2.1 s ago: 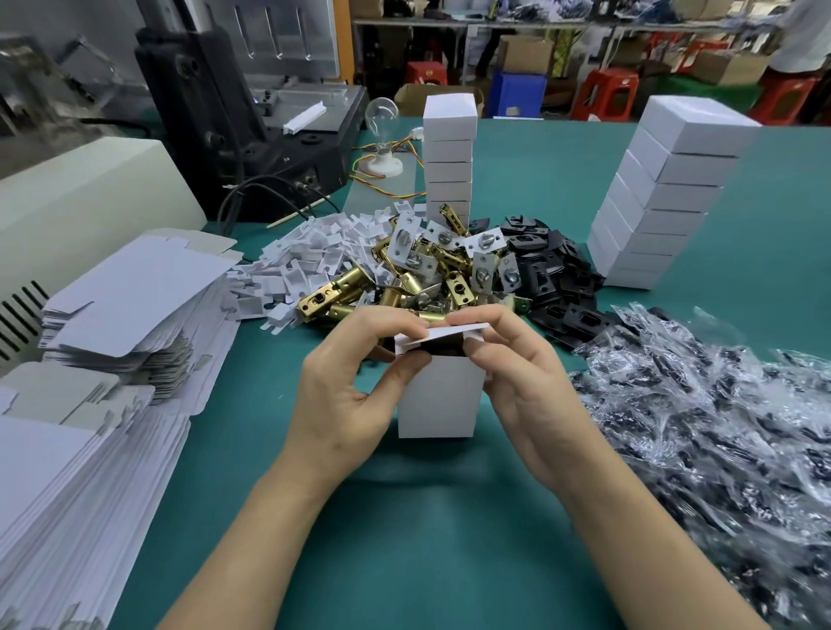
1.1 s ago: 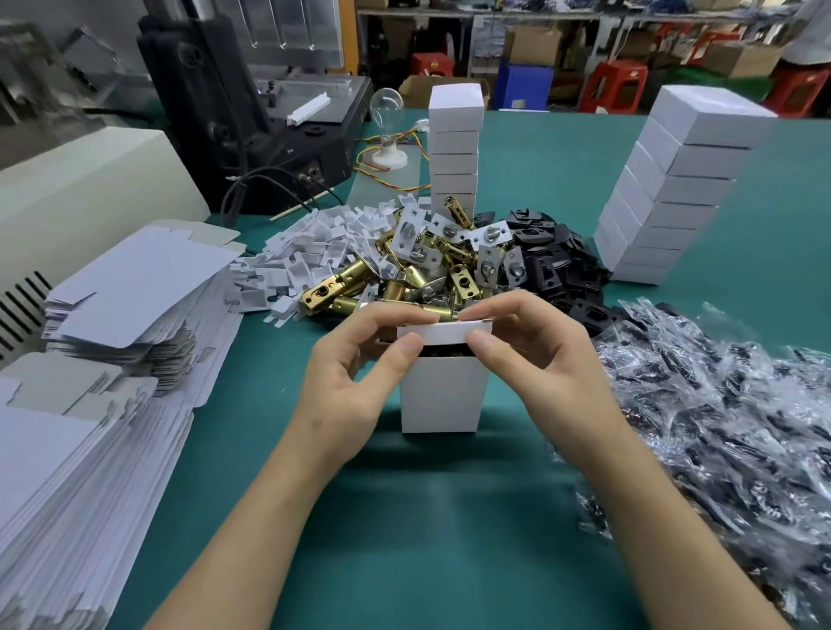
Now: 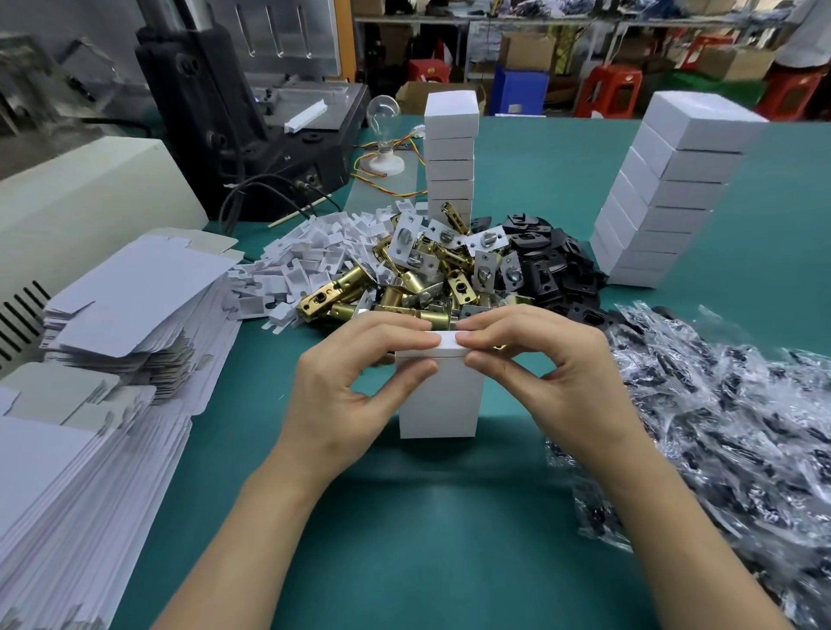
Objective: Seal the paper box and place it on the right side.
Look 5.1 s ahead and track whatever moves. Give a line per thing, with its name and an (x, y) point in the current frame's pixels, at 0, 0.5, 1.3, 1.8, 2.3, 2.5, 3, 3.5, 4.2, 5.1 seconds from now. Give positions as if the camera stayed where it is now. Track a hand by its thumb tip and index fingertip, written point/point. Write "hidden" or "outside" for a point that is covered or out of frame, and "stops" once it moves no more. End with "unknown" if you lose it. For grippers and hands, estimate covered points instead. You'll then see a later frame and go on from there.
white paper box: (439, 386) (440, 385) (437, 369) (434, 303) (602, 245) (677, 274) (649, 305) (689, 301) (714, 310) (674, 315)
left hand: (427, 354)/(432, 336) (422, 356)/(433, 337) (430, 373)/(418, 327) (390, 322)/(404, 301) (408, 323)/(428, 322) (414, 331)/(433, 329) (427, 349)/(452, 343) stops
right hand: (471, 356)/(464, 342) (466, 360)/(464, 351) (452, 350)/(472, 295) (414, 368)/(457, 292) (606, 280)/(619, 236) (704, 305)/(700, 269) (678, 332)/(668, 310) (722, 332)/(711, 291) (727, 349)/(733, 303) (652, 339)/(700, 314)

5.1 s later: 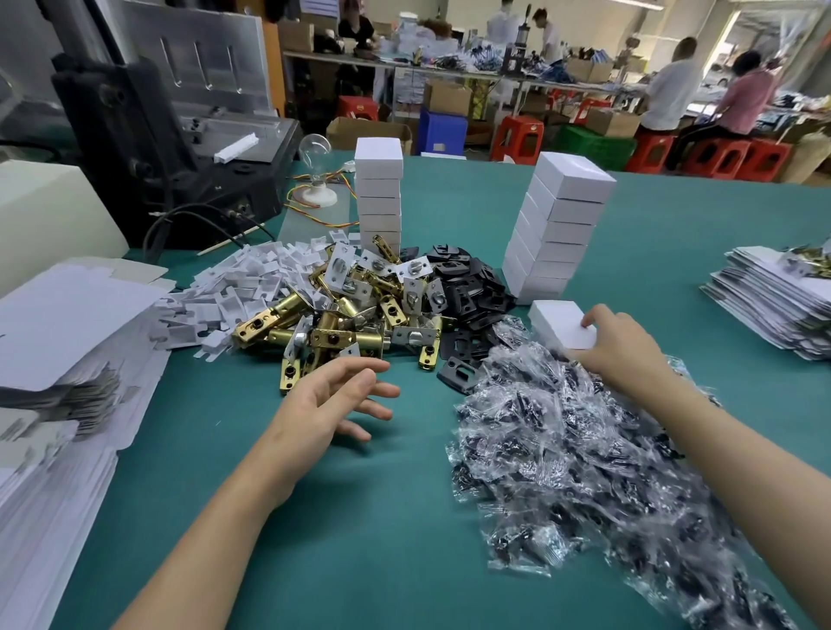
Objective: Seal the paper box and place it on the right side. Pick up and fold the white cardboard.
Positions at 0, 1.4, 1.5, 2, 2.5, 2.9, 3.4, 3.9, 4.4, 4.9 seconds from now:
white folding cardboard carton: (68, 321) (58, 327) (59, 332) (48, 324) (291, 284) (347, 388) (335, 401) (335, 382) (339, 377) (347, 378)
right hand: (551, 350)/(585, 328) (115, 372)/(48, 378) (96, 376)/(15, 376) (84, 352)/(24, 357) (308, 201)/(332, 175) (365, 310)/(399, 284) (361, 317)/(362, 333) (355, 329)/(377, 297) (364, 337)/(359, 327) (356, 331)/(374, 275)

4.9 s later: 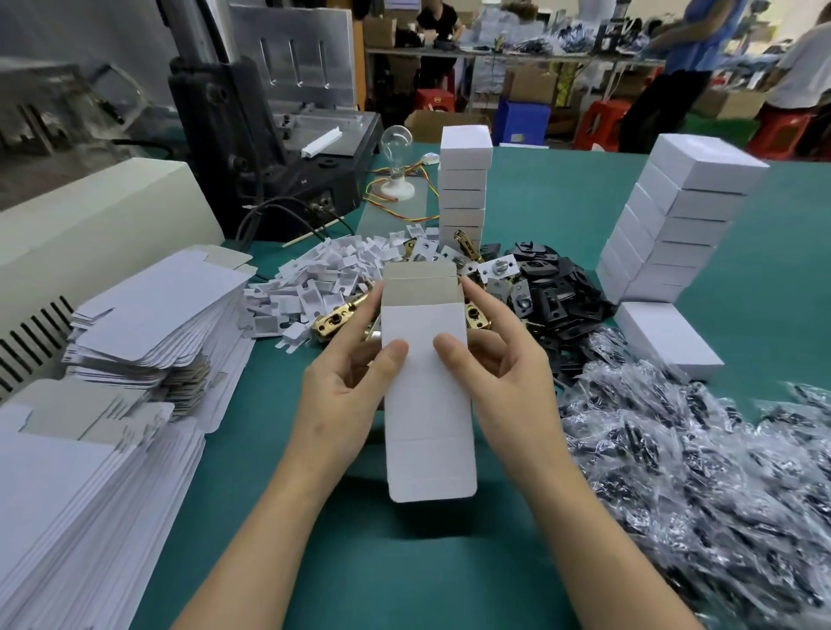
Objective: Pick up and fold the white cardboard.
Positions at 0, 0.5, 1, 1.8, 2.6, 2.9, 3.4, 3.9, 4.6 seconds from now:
white folding cardboard carton: (427, 386) (424, 419) (428, 423) (426, 443) (431, 442) (441, 439) (443, 446) (446, 445) (449, 453)
left hand: (397, 341)/(382, 278) (387, 334)/(401, 339) (398, 345)/(389, 310) (390, 338)/(414, 345) (393, 356)/(407, 334) (390, 357)/(403, 338) (392, 353)/(402, 353) (397, 351)/(407, 353) (398, 356)/(418, 360)
right hand: (441, 336)/(464, 275) (441, 336)/(433, 345) (441, 343)/(438, 351) (429, 354)/(435, 346) (412, 380)/(427, 346) (426, 372)/(423, 352) (422, 381)/(419, 358) (427, 374)/(423, 338) (435, 362)/(438, 351)

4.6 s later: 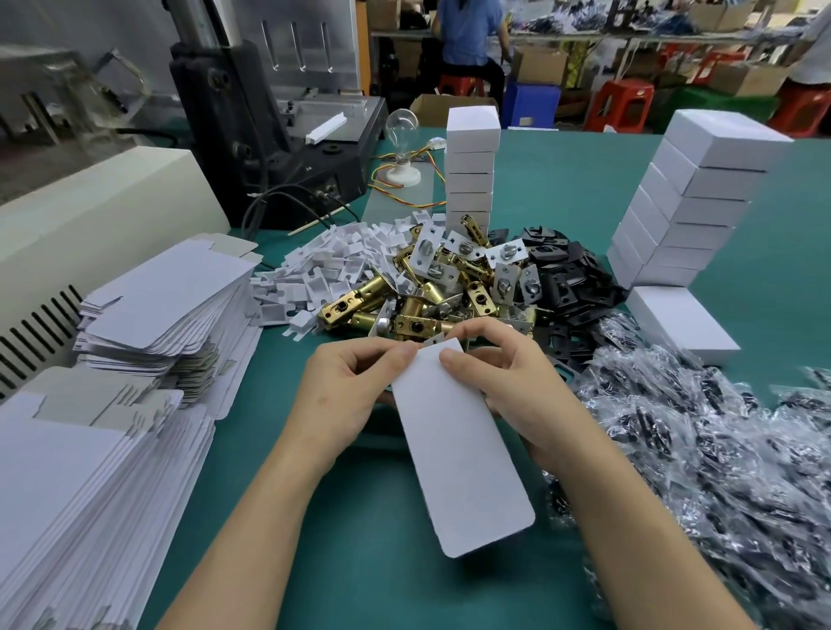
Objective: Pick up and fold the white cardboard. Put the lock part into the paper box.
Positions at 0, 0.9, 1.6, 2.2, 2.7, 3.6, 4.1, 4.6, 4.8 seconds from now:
white folding cardboard carton: (457, 439) (411, 367) (408, 401) (414, 411) (426, 379) (437, 389) (436, 393) (434, 397) (441, 381)
brass door latch: hidden hidden hidden (492, 409) (501, 232) hidden hidden hidden hidden
white plastic insert: hidden hidden hidden hidden hidden hidden hidden (242, 222) (301, 167)
left hand: (405, 343)/(425, 346) (415, 364)/(413, 332) (408, 436)/(416, 406) (412, 440)/(423, 407) (430, 401)/(433, 366) (436, 408)/(441, 376) unknown
right hand: (442, 348)/(445, 337) (423, 374)/(413, 354) (444, 354)/(447, 350) (467, 370)/(469, 368) (502, 220)/(515, 190) (342, 243)/(353, 244) (281, 297)/(278, 297) (277, 198)/(261, 205) (339, 155)/(309, 128)

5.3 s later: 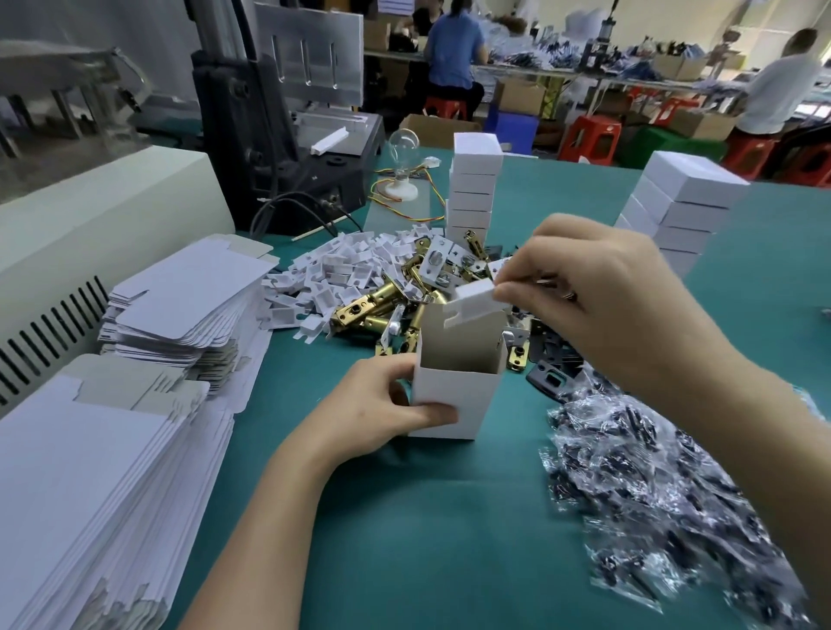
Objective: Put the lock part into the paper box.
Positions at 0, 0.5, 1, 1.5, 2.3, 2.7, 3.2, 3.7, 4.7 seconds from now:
white folding cardboard carton: (457, 379) (456, 394) (451, 389) (454, 370) (453, 370) (454, 361) (450, 359) (448, 368) (452, 366)
white plastic insert: (475, 301) (445, 365) (444, 348) hidden hidden hidden hidden hidden hidden
black strike plate: (549, 379) (549, 379) (549, 379) (549, 379) (541, 347) (545, 247) (492, 293) (454, 332) hidden
left hand: (454, 411)/(455, 379) (455, 425)/(452, 389) (448, 408)/(453, 377) (450, 399)/(453, 359) (450, 398)/(452, 357) (447, 393)/(444, 350) (447, 386)/(440, 342) (444, 388)/(440, 345) (445, 398)/(447, 358)
right hand: (498, 289)/(506, 289) (455, 334)/(464, 337) (458, 318)/(441, 323) (545, 329)/(559, 332) (541, 337)/(550, 334) (575, 252)/(549, 239) (504, 280)/(498, 282) (442, 319)/(432, 323) (567, 426)/(566, 404)

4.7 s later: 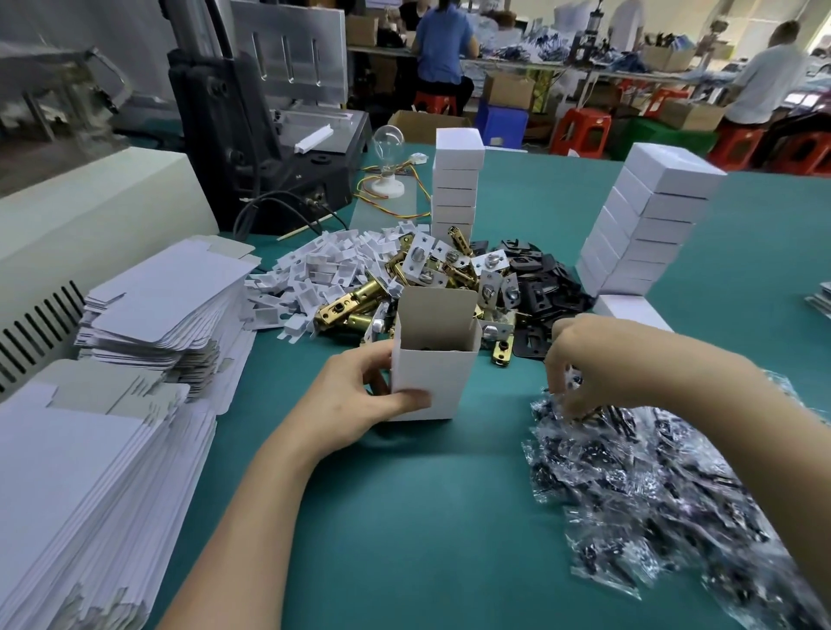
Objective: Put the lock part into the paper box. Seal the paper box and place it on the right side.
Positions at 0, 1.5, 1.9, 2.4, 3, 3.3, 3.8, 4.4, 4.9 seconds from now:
white folding cardboard carton: (434, 362) (425, 368) (426, 351) (429, 358) (435, 367) (433, 368) (433, 369) (433, 369) (417, 355)
left hand: (426, 394)/(429, 355) (420, 347)/(394, 292) (411, 339)/(411, 308) (406, 324)/(406, 295) (430, 345)/(422, 341) (422, 338)/(430, 327) (412, 334)/(431, 321) (417, 352)/(431, 326) (386, 318)/(391, 299)
right hand: (549, 418)/(548, 397) (392, 316)/(405, 320) (453, 311)/(459, 294) (448, 324)/(444, 330) (458, 323)/(450, 324) (448, 336)/(440, 325) (458, 334)/(438, 313) (457, 337)/(435, 316) (400, 385)/(444, 300)

